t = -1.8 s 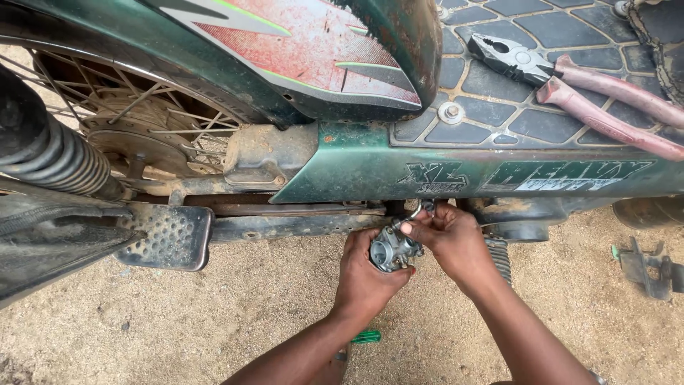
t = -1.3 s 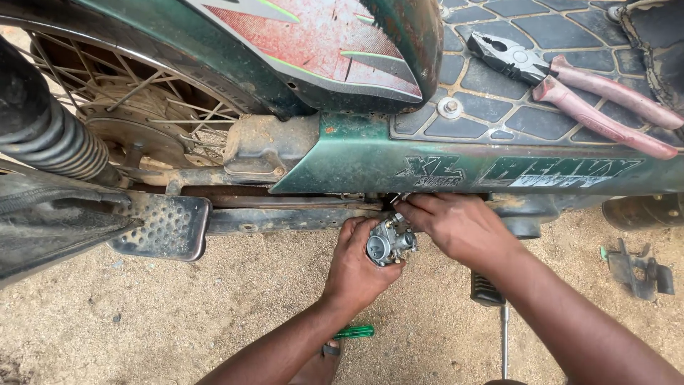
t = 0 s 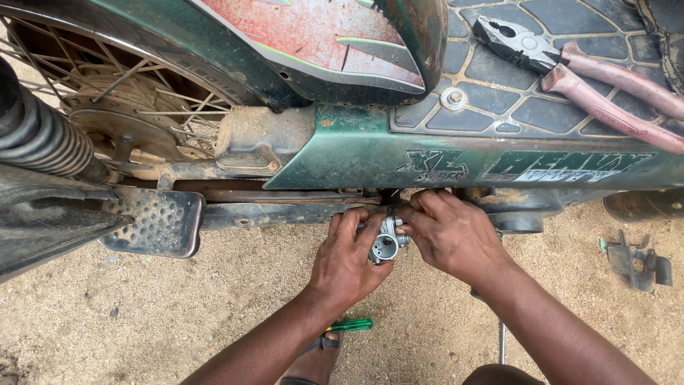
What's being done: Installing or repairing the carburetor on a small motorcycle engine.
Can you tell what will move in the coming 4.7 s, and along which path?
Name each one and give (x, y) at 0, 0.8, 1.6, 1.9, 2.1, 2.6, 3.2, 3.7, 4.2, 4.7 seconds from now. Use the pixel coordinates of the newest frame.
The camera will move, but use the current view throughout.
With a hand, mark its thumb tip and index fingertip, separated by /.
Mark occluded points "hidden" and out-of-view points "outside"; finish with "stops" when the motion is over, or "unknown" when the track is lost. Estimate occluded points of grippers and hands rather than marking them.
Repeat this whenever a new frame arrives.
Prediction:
cable with bent metal elbow: hidden (417, 220) (414, 226) (412, 227) (410, 227) (411, 223) (405, 225) (408, 231) (410, 228) (418, 226)
right hand: (405, 231)/(400, 209) (412, 233)/(411, 213) (409, 241)/(405, 219) (403, 232)/(409, 221) (400, 236)/(399, 211) (405, 237)/(408, 219) (407, 234)/(397, 216) (403, 246)/(402, 226) (407, 237)/(407, 221) (410, 239)/(411, 221)

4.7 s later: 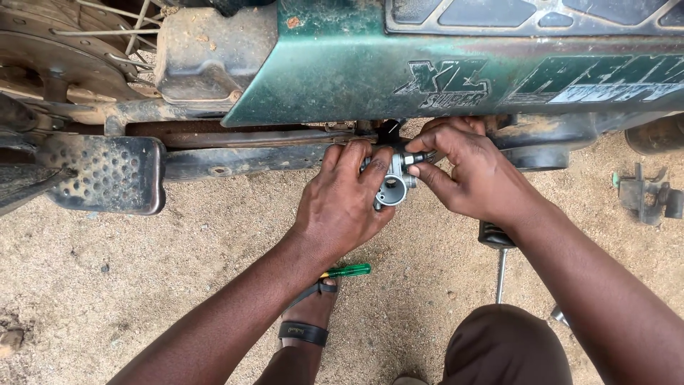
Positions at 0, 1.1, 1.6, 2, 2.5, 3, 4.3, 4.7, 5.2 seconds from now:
left hand: (385, 211)/(385, 149) (389, 216)/(383, 149) (396, 212)/(386, 150) (389, 213)/(382, 150) (392, 216)/(383, 151) (395, 219)/(386, 153) (394, 212)/(386, 148) (405, 207)/(392, 154) (391, 208)/(382, 165)
right hand: (412, 173)/(413, 151) (415, 164)/(409, 147) (410, 161)/(409, 147) (409, 167)/(401, 142) (421, 164)/(403, 140) (410, 164)/(398, 130) (412, 166)/(403, 123) (410, 162)/(400, 144) (406, 162)/(413, 159)

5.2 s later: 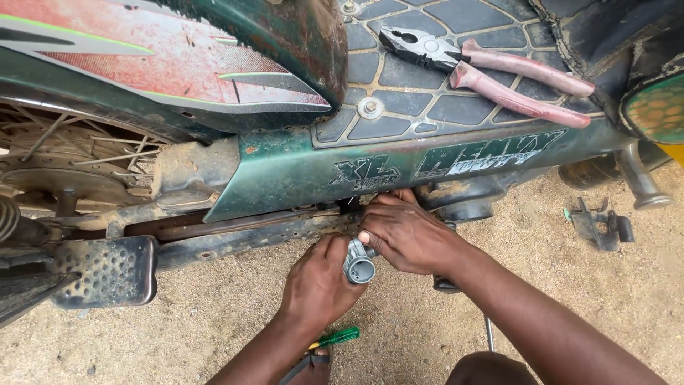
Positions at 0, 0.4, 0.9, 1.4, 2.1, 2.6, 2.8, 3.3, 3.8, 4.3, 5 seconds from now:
silver carburetor: (359, 263) (358, 263) (358, 265) (353, 265) (359, 261) (356, 261) (357, 261) (356, 255) (358, 261) (356, 262) (335, 244)
pink-handled pliers: (472, 68) (472, 68) (472, 68) (472, 68) (529, 167) (400, 309) (400, 304) (403, 295) (393, 304) (393, 301) (540, 152)
cable with bent metal elbow: hidden hidden hidden hidden (375, 230) (375, 230) (375, 230) (375, 230) (375, 230) (375, 230) (338, 214)
left hand: (359, 279)/(345, 242) (354, 275)/(344, 238) (356, 278)/(344, 239) (355, 282)/(343, 239) (372, 281)/(343, 241) (343, 280)/(342, 238) (339, 271)/(343, 239) (330, 256)/(343, 238) (329, 258)/(345, 236) (334, 260)/(344, 240) (353, 265)/(344, 230)
right hand: (363, 239)/(370, 234) (372, 249)/(372, 239) (366, 250)/(370, 237) (368, 252)/(364, 237) (536, 259)/(528, 242) (398, 363)/(395, 318) (394, 359)/(388, 307) (415, 368)/(390, 323) (407, 372)/(375, 323) (412, 372)/(386, 339) (550, 233)/(592, 153)

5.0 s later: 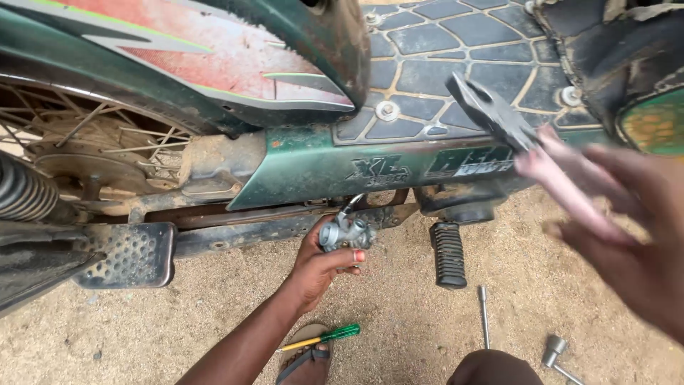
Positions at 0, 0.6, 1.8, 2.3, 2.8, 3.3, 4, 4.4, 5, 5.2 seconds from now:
silver carburetor: (346, 234) (342, 235) (351, 238) (358, 236) (354, 235) (345, 227) (358, 222) (354, 224) (356, 231) (351, 230)
throttle cable with spring and slide: hidden (366, 202) (382, 199) (382, 205) (385, 208) (383, 211) (394, 219) (393, 217) stops
left hand: (362, 254)/(354, 223) (333, 230)/(338, 224) (340, 234)/(346, 224) (343, 230)/(355, 222) (346, 228)/(345, 220) (350, 227)/(332, 218) (352, 218)/(348, 210) (356, 225)/(339, 210) (353, 229)/(344, 213) (352, 231)/(341, 215)
right hand: (547, 227)/(586, 156) (363, 205)/(364, 191) (385, 198)/(381, 200) (381, 188)/(385, 176) (375, 188)/(380, 176) (371, 189)/(376, 177) (393, 203)/(385, 192) (398, 200)/(391, 188) (395, 197)/(389, 188) (395, 195)/(390, 187)

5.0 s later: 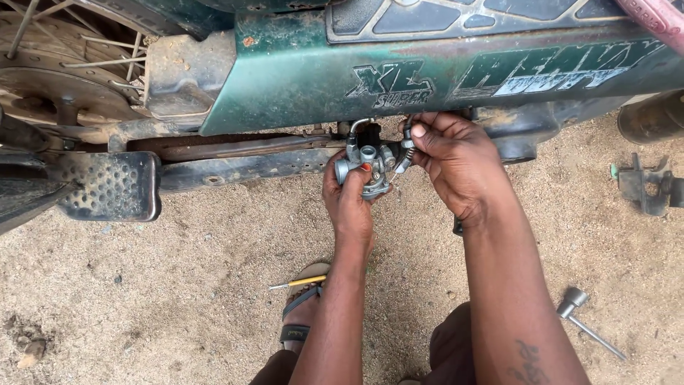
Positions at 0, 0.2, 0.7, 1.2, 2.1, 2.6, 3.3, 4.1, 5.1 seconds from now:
silver carburetor: (366, 171) (361, 170) (376, 184) (372, 178) (369, 169) (382, 177) (389, 171) (384, 163) (387, 164)
cable with bent metal elbow: (356, 125) (361, 129) (381, 137) (386, 150) (375, 134) (381, 138) (390, 143) (377, 133) (382, 135)
throttle cable with spring and slide: (407, 153) (408, 150) (404, 146) (415, 150) (396, 135) (394, 137) (405, 145) (393, 139) (394, 140)
left hand: (362, 168)/(353, 149) (361, 172)/(350, 152) (374, 193)/(371, 162) (365, 193)/(370, 152) (373, 177)/(365, 145) (376, 171)/(373, 153) (392, 168)/(380, 150) (383, 154)/(380, 140) (386, 154)/(381, 142)
right hand: (417, 129)/(410, 117) (417, 127)/(412, 116) (403, 150)/(401, 114) (424, 164)/(412, 121) (396, 152)/(396, 126) (396, 148)/(402, 127) (403, 123)/(402, 113) (392, 132)/(389, 126) (396, 135)/(398, 124)

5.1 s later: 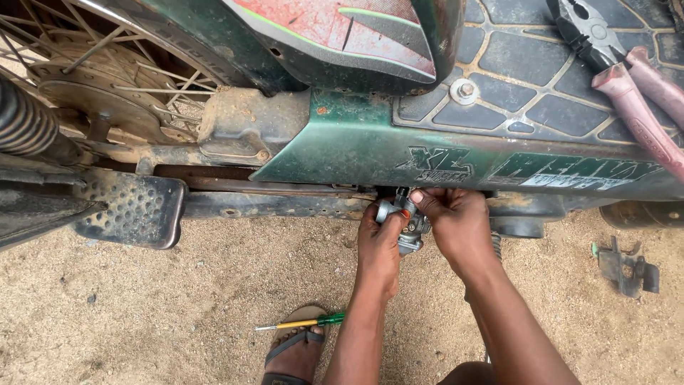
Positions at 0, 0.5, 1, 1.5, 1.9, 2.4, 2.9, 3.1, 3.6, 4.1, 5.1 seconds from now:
silver carburetor: (402, 222) (393, 224) (397, 224) (398, 224) (399, 222) (387, 215) (376, 214) (388, 221) (390, 221) (400, 228) (389, 208)
cable with bent metal elbow: (400, 195) (394, 197) (399, 195) (398, 196) (399, 193) (397, 192) (384, 192) (388, 194) (392, 192) hidden hidden
left hand: (402, 213)/(397, 200) (394, 223)/(387, 201) (397, 222)/(393, 203) (394, 206)/(394, 201) (395, 206)/(393, 202) (401, 218)/(368, 192) (396, 216)/(366, 195) (388, 212)/(379, 200) (388, 209)/(383, 203) (387, 204)/(392, 204) (390, 201)/(373, 197)

